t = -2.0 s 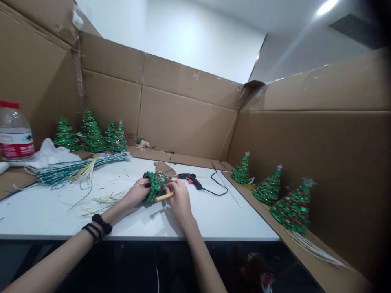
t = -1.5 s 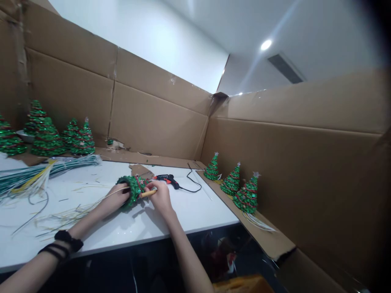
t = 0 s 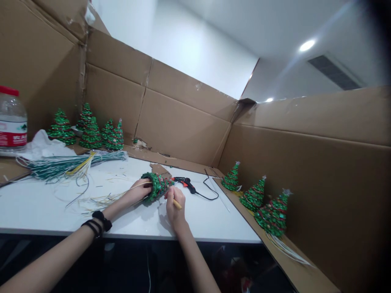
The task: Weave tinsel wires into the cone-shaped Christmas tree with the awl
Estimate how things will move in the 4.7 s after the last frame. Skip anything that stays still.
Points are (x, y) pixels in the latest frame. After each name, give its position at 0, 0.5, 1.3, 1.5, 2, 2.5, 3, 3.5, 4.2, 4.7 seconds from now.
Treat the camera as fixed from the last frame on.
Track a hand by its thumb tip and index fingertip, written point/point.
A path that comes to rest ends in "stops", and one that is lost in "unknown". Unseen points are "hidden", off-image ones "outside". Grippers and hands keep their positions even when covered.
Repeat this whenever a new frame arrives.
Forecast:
wooden-handled awl: (175, 203) (153, 210) (151, 210) (150, 210) (152, 204) (199, 189) (186, 185) (189, 179) (183, 182) (183, 182)
black and orange hot glue gun: (185, 182) (185, 182) (185, 182) (185, 182) (185, 182) (185, 182) (185, 181) (185, 169) (177, 172) (176, 172)
right hand: (172, 188)/(167, 199) (156, 192)/(153, 198) (156, 193)/(155, 195) (154, 194)/(155, 194) (156, 190)/(156, 186) (198, 182)/(193, 176) (185, 183)/(189, 182) (184, 175)/(186, 172) (180, 177)/(181, 171) (181, 177)/(180, 170)

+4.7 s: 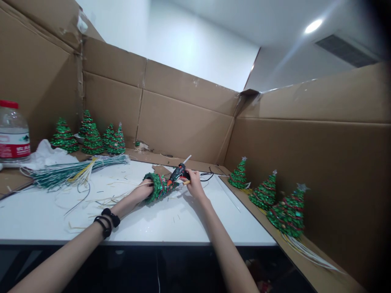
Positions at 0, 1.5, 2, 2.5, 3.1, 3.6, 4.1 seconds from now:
wooden-handled awl: (186, 182) (200, 183) (199, 182) (198, 182) (197, 182) (197, 179) (202, 177)
black and orange hot glue gun: (178, 173) (200, 179) (195, 182) (195, 182) (196, 182) (199, 183) (199, 183)
right hand: (184, 178)/(182, 170) (200, 183)/(203, 183) (198, 183)/(201, 183) (196, 183)/(199, 183) (196, 183)/(199, 183) (199, 176)/(198, 175) (202, 171)/(199, 169)

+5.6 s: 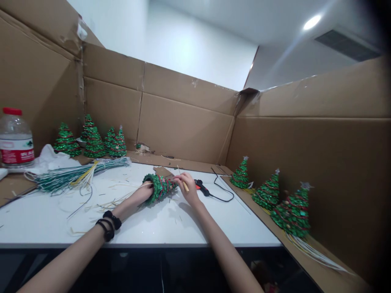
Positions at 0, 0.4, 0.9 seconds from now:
wooden-handled awl: (185, 186) (177, 189) (176, 189)
right hand: (177, 179)/(174, 181) (166, 191)/(165, 182) (165, 191)/(165, 183)

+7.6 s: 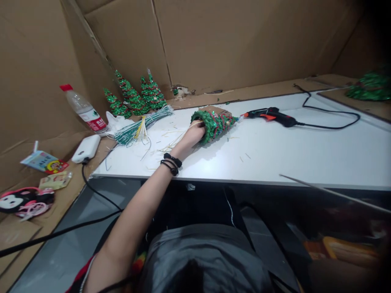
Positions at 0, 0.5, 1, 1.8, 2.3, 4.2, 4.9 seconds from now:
wooden-handled awl: hidden hidden (309, 155) (273, 114) (258, 119) (243, 127) (245, 123)

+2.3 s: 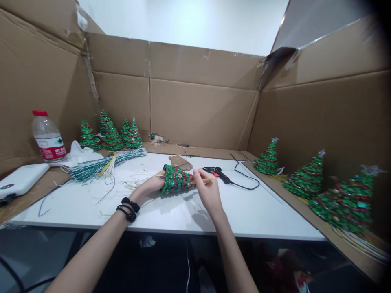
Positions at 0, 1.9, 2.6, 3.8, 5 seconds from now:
wooden-handled awl: (203, 181) (195, 184) (197, 182) (205, 178) (201, 178)
left hand: (180, 182)/(183, 178) (173, 174)/(166, 182) (177, 179)/(179, 180) (175, 174)/(166, 180) (177, 185)/(182, 183)
right hand: (195, 170)/(193, 183) (186, 175)/(186, 181) (188, 172)/(190, 182) (195, 167)/(194, 178) (192, 168)/(194, 181)

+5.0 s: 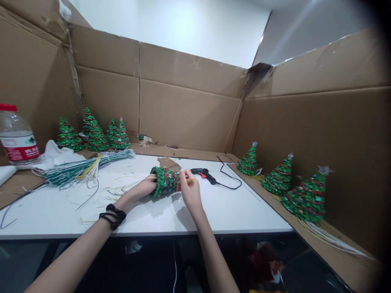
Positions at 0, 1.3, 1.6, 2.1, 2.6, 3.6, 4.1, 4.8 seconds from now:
left hand: (166, 187)/(171, 185) (165, 183)/(160, 187) (166, 184)/(164, 188) (167, 184)/(172, 184) (168, 186)/(172, 182) (162, 177)/(159, 180) (160, 176)/(161, 179) (159, 164)/(164, 170)
right hand: (181, 171)/(183, 183) (179, 172)/(181, 184) (180, 172)/(182, 184) (180, 172)/(182, 184) (180, 172)/(183, 183) (175, 174)/(175, 183) (181, 171)/(180, 183) (179, 171)/(176, 184)

